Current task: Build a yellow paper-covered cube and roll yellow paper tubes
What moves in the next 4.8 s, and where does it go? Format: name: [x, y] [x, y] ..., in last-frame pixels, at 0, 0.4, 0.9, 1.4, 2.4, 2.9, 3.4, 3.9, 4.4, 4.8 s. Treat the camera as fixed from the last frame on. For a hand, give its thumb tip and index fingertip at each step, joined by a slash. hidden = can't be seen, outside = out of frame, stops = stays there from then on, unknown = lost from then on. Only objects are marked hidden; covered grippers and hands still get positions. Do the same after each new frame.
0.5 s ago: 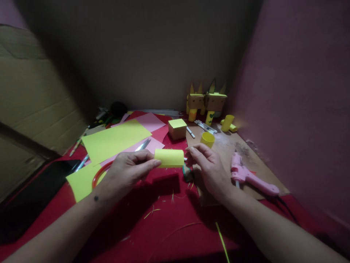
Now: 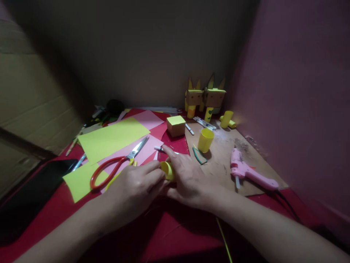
yellow paper tube: [167, 172] [170, 175] [184, 164] [184, 163] [182, 169] [171, 212] [156, 176] [159, 175] [162, 172] [166, 165]
left hand: [164, 177]/[159, 187] [168, 180]/[167, 190] [166, 171]/[168, 151] [184, 182]/[182, 151] [172, 179]/[172, 147] [171, 195]/[181, 195] [156, 163]/[153, 164] [150, 160]/[155, 165] [159, 165]/[157, 163] [161, 161]/[162, 156]
right hand: [162, 188]/[161, 148] [163, 184]/[160, 165] [174, 163]/[172, 158] [176, 159]/[172, 155] [167, 184]/[171, 165] [174, 262]/[167, 233] [182, 165]/[165, 157] [177, 168]/[167, 166] [180, 167]/[171, 170] [175, 173]/[177, 177]

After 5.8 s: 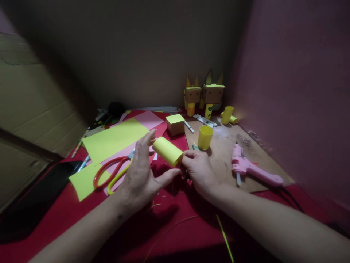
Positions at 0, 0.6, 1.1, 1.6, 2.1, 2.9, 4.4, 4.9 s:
yellow paper tube: [168, 151] [166, 154] [172, 149] [168, 167] [161, 171] [154, 166] [165, 174] [171, 156]
left hand: [174, 166]/[156, 130] [169, 162]/[162, 135] [145, 141]/[141, 133] [154, 155]/[160, 154] [162, 169]/[163, 165] [163, 165]/[162, 160] [148, 179]/[167, 166] [140, 147]/[137, 139]
right hand: [178, 161]/[178, 164] [176, 162]/[174, 167] [177, 163]/[177, 163] [171, 168]/[169, 169] [176, 165]/[172, 170] [172, 163]/[171, 169] [176, 158]/[184, 170] [184, 154]/[190, 162]

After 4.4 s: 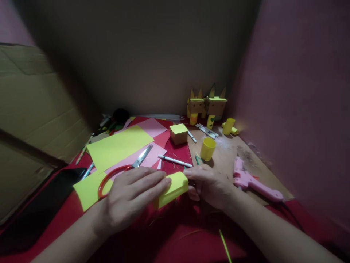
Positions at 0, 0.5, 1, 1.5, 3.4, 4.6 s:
yellow paper tube: [173, 188] [178, 170] [175, 172] [174, 170] [169, 177] [161, 186]
yellow paper tube: [207, 148] [207, 148] [207, 148] [207, 148] hidden [173, 182]
left hand: [158, 193]/[176, 182] [149, 161]/[146, 153] [151, 163]/[153, 164] [148, 170]/[155, 167] [164, 175]/[158, 187] [155, 191]/[155, 198]
right hand: [183, 173]/[190, 184] [191, 170]/[196, 176] [190, 170]/[196, 178] [185, 167]/[190, 174] unknown

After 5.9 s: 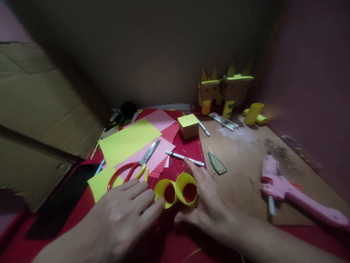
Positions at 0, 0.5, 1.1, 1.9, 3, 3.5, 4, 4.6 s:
yellow paper tube: [166, 193] [165, 190] [166, 190] [161, 179] [182, 193] [178, 199] [178, 204] [183, 196]
yellow paper tube: [187, 190] [189, 190] [190, 192] [229, 144] [234, 150] stops
left hand: [157, 210]/[163, 211] [157, 207]/[162, 206] [158, 210]/[164, 204] [152, 180]/[155, 189] [161, 197]/[167, 194] [167, 200]/[170, 206] [166, 206]/[166, 216] [139, 186]/[143, 203]
right hand: [172, 218]/[184, 157] [180, 207]/[185, 158] [181, 207]/[187, 159] [215, 154]/[232, 116] [188, 208]/[192, 198] [186, 209]/[186, 205] [188, 212]/[186, 210] [201, 198]/[211, 206]

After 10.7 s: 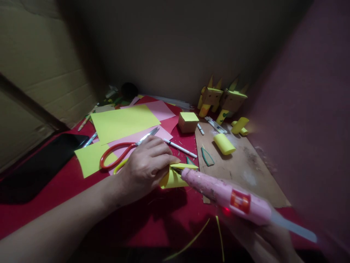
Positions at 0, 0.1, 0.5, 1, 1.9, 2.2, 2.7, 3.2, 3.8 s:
yellow paper tube: [176, 176] [176, 176] [178, 176] [179, 175] [180, 173] [180, 173] [180, 173] [181, 173] [181, 170]
pink hot glue gun: hidden [231, 198] [239, 197] [245, 198] [251, 196] [253, 196] [255, 198] [257, 198] [260, 183]

